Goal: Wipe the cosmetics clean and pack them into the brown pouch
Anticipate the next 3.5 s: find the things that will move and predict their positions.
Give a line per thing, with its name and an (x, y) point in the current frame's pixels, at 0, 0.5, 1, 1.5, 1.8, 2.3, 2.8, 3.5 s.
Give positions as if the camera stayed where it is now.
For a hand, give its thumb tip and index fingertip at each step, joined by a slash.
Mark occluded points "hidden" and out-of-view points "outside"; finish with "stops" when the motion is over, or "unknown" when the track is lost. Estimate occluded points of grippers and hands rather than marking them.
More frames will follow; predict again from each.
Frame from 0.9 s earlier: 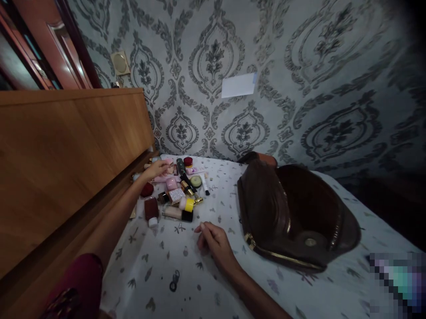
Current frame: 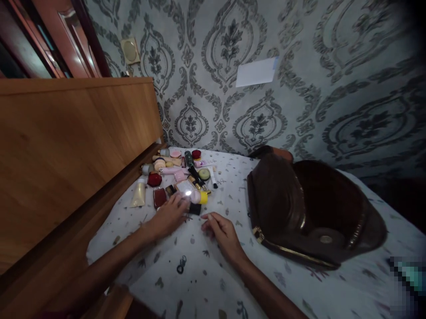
white wiping cloth: hidden hidden (162, 188) hidden hidden hidden hidden (188, 225)
red jar with rose-gold lid: (154, 180) (154, 180) (154, 180) (154, 180) (154, 180) (154, 180) (156, 182) (203, 229)
left hand: (185, 216)/(191, 200) (180, 208)/(184, 210) (161, 175)/(159, 176) (184, 218)/(187, 213) (177, 210)/(180, 208) (160, 174)/(152, 172) (162, 178)/(157, 174) (200, 227)/(196, 216)
right hand: (207, 214)/(200, 220) (206, 215)/(200, 215) (197, 229)/(190, 225) (196, 236)/(186, 229) (196, 236)/(188, 232) (196, 237)/(189, 235) (195, 237)/(189, 235) (194, 242)/(199, 212)

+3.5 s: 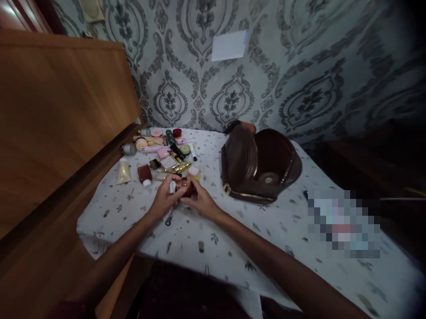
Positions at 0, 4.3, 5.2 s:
white wiping cloth: (173, 187) hidden (182, 215)
red jar with rose-gold lid: (186, 188) (205, 202) (210, 212)
right hand: (179, 199)/(182, 178) (187, 208)/(191, 190) (192, 220)/(194, 199)

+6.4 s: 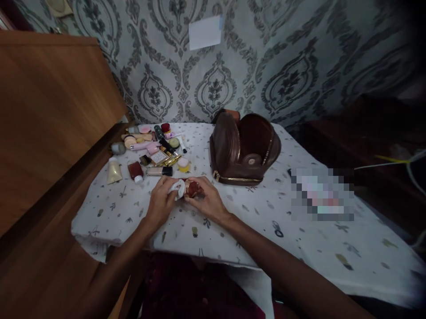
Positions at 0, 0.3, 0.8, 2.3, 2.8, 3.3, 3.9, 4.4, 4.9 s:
white wiping cloth: (178, 188) (177, 189) (181, 193) (186, 193) (186, 208) (176, 198) (172, 204) (168, 201) (165, 208)
red jar with rose-gold lid: (190, 189) (188, 192) (189, 194) (192, 199) (190, 196) (189, 198) (188, 198) (183, 198) (181, 205)
left hand: (175, 186)/(180, 183) (173, 184)/(176, 183) (179, 192)/(183, 189) (189, 188)/(189, 189) (187, 203)/(185, 202) (175, 194)/(177, 191) (172, 198)/(174, 195) (169, 196)/(172, 194) (166, 200)/(168, 199)
right hand: (186, 197)/(186, 179) (185, 200)/(182, 183) (181, 207)/(182, 182) (178, 212)/(183, 194) (182, 208)/(179, 190) (179, 213)/(180, 190) (182, 209)/(182, 190) (184, 207)/(181, 188) (185, 216)/(176, 198)

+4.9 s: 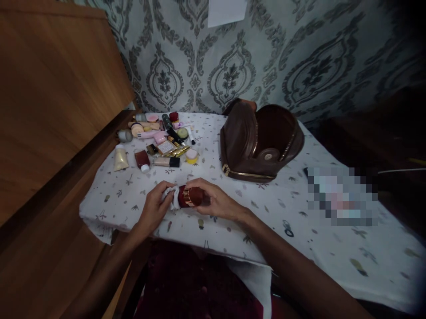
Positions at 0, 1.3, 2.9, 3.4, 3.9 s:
red jar with rose-gold lid: (190, 197) (191, 196) (193, 198) (203, 192) (197, 191)
right hand: (193, 208)/(185, 189) (189, 206)/(186, 186) (192, 210)/(188, 192) (197, 209)/(198, 199) (199, 204)/(193, 182)

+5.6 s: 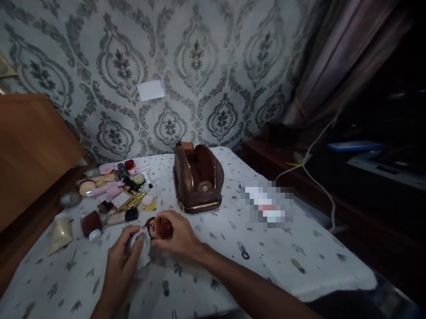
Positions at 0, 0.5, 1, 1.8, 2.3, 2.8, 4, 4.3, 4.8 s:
white wiping cloth: (142, 247) (162, 208) (192, 246) (194, 250) (196, 249) (195, 249) (167, 220) (153, 213) (156, 206)
red jar with rose-gold lid: (159, 229) (184, 205) (196, 171) hidden hidden (192, 162) stops
left hand: (143, 234)/(143, 230) (151, 192)/(152, 195) (186, 206)/(190, 211) (188, 221)/(185, 233) (186, 223)/(187, 232) (188, 222)/(185, 233) (170, 215)/(175, 208) (153, 204)/(155, 200) (154, 202)/(156, 198)
right hand: (152, 243)/(154, 221) (167, 215)/(171, 199) (188, 177)/(192, 162) unknown

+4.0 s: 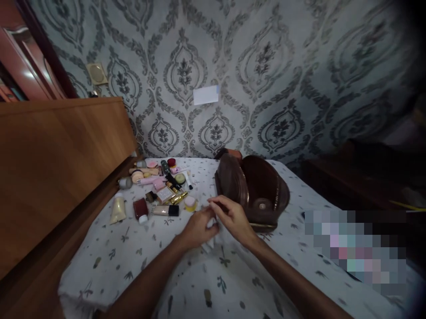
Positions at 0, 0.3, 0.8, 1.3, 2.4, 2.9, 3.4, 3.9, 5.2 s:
white wiping cloth: (211, 229) (197, 217) (200, 211) (147, 200) hidden hidden (186, 237) (175, 230) (126, 180)
glittery silver rectangular compact: (165, 194) (165, 194) (165, 194) (165, 194) hidden hidden (184, 220) (179, 218) (174, 225)
left hand: (215, 225)/(221, 219) (197, 208)/(200, 205) (198, 206)/(200, 203) (153, 186)/(155, 185) (170, 197)/(169, 190) (168, 192)/(166, 180) (189, 222)/(187, 204) (177, 210)/(178, 205) (127, 167)/(129, 166)
right hand: (211, 203)/(207, 203) (205, 204)/(200, 202) (198, 203)/(193, 202) (197, 201)/(192, 204) (198, 202)/(194, 207) (199, 201)/(194, 206) (194, 210)/(186, 218) (182, 209)/(178, 215) (179, 237)/(173, 213)

